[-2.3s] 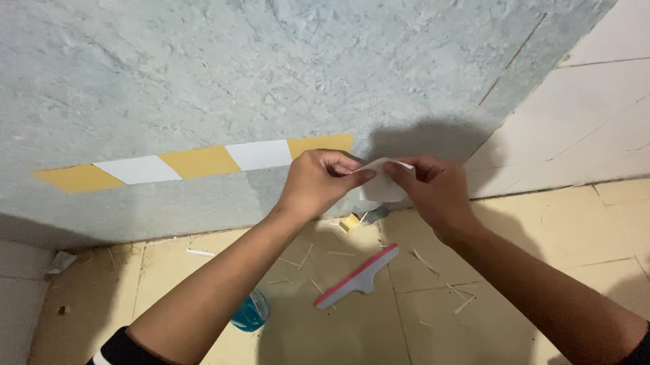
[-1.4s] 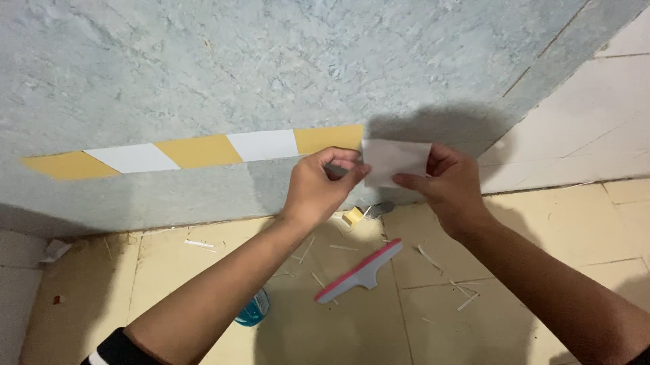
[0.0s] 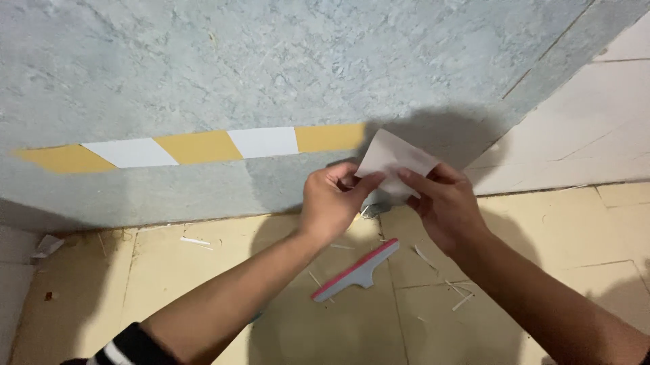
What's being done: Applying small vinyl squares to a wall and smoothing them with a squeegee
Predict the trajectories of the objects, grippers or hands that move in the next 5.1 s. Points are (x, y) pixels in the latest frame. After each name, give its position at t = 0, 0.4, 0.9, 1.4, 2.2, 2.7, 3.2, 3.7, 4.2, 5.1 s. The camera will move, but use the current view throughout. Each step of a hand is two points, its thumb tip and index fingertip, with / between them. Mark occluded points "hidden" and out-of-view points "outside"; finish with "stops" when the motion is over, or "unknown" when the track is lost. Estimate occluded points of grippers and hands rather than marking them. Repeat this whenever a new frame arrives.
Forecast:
white vinyl square: (394, 164) (386, 196) (390, 171) (395, 160) (391, 147) (393, 149) stops
left hand: (376, 180)/(369, 181) (375, 185)/(359, 196) (381, 178)/(363, 174) (375, 148)/(367, 149) (367, 134)/(363, 139) (369, 133)/(364, 142) (369, 133)/(365, 141) (370, 131)/(366, 142) (364, 126)/(356, 132) (391, 102)/(375, 103)
right hand: (398, 176)/(412, 174) (439, 185)/(429, 135) (398, 151)/(392, 173) (395, 142)/(405, 150) (376, 130)/(398, 134) (379, 127)/(400, 135) (380, 126)/(402, 137) (380, 124)/(399, 132) (381, 123)/(402, 131) (386, 119)/(395, 133)

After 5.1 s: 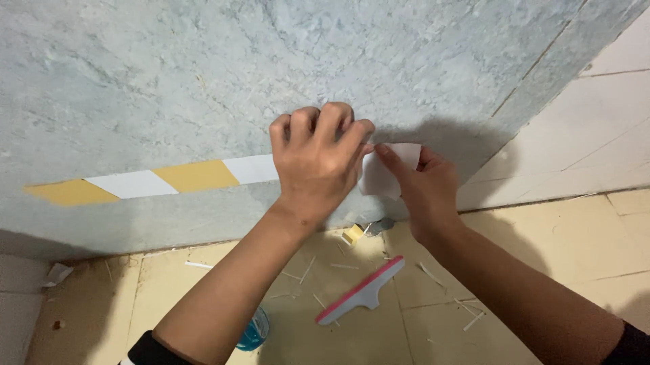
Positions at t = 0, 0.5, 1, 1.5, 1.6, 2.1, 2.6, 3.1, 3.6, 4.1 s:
left hand: (375, 131)/(361, 131) (375, 136)/(360, 129) (372, 131)/(354, 128) (374, 133)/(353, 126) (378, 126)/(351, 126) (357, 131)/(358, 130) (357, 137)/(362, 124) (374, 138)/(361, 128) (391, 133)/(365, 121) (391, 131)/(381, 121)
right hand: (376, 143)/(386, 155) (380, 170)/(386, 152) (378, 171)/(379, 157) (385, 162)/(389, 158) (385, 156)/(392, 154) (395, 153)/(399, 160) (400, 151)/(406, 157) (399, 154)/(405, 159) (400, 160)/(396, 164) (400, 159)/(394, 168)

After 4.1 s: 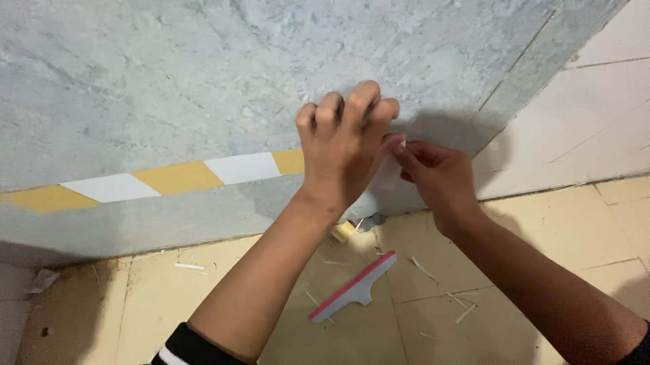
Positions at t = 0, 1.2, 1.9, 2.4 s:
white vinyl square: (387, 167) (375, 162) stops
white squeegee with pink blade: (355, 289) (355, 283) (365, 315) (384, 341)
left hand: (389, 120)/(380, 110) (341, 307)/(340, 297) (345, 314)/(359, 308) (369, 295)/(371, 285)
right hand: (398, 150)/(391, 159) (368, 293)/(358, 286) (380, 318)/(382, 311) (394, 333)/(410, 332)

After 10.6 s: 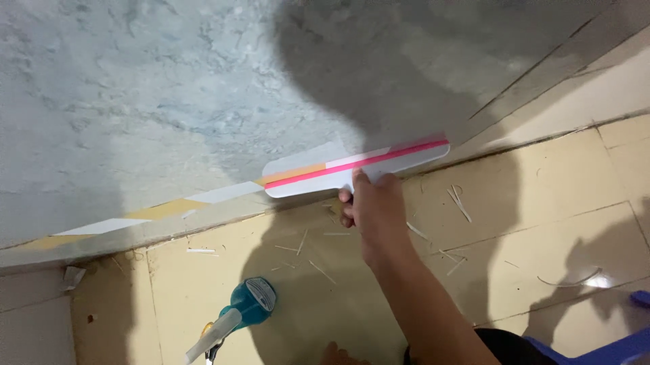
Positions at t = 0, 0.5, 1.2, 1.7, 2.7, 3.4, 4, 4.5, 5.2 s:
white vinyl square: (357, 159) (357, 159) (364, 140) (364, 141) (375, 135) (376, 132) (373, 134) stops
white squeegee with pink blade: (357, 169) (362, 165) (509, 100) (500, 83) (368, 148) (368, 143) (367, 149) stops
right hand: (365, 171)/(356, 180) (367, 170)/(362, 177) (531, 101)/(515, 106) (535, 90)/(515, 98) (374, 149)/(370, 155) (374, 144)/(370, 149) (371, 147)/(368, 160) stops

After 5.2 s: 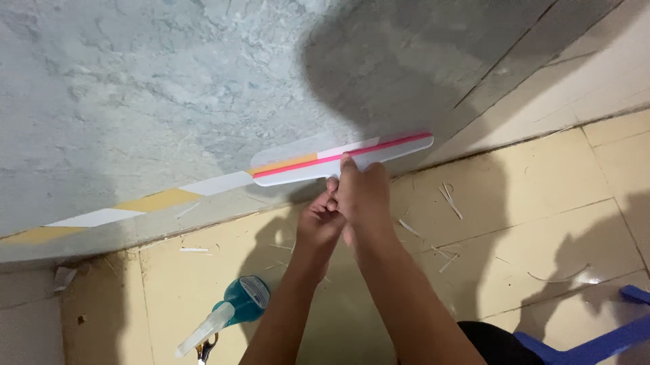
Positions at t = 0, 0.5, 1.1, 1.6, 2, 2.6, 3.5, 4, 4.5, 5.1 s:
left hand: (351, 212)/(341, 211) (356, 217)/(349, 201) (351, 213)/(338, 200) (349, 213)/(332, 202) (349, 210)/(332, 201) (349, 212)/(326, 204) (342, 219)/(329, 202) (335, 212)/(332, 192) (305, 167)/(320, 192) (303, 164)/(317, 189)

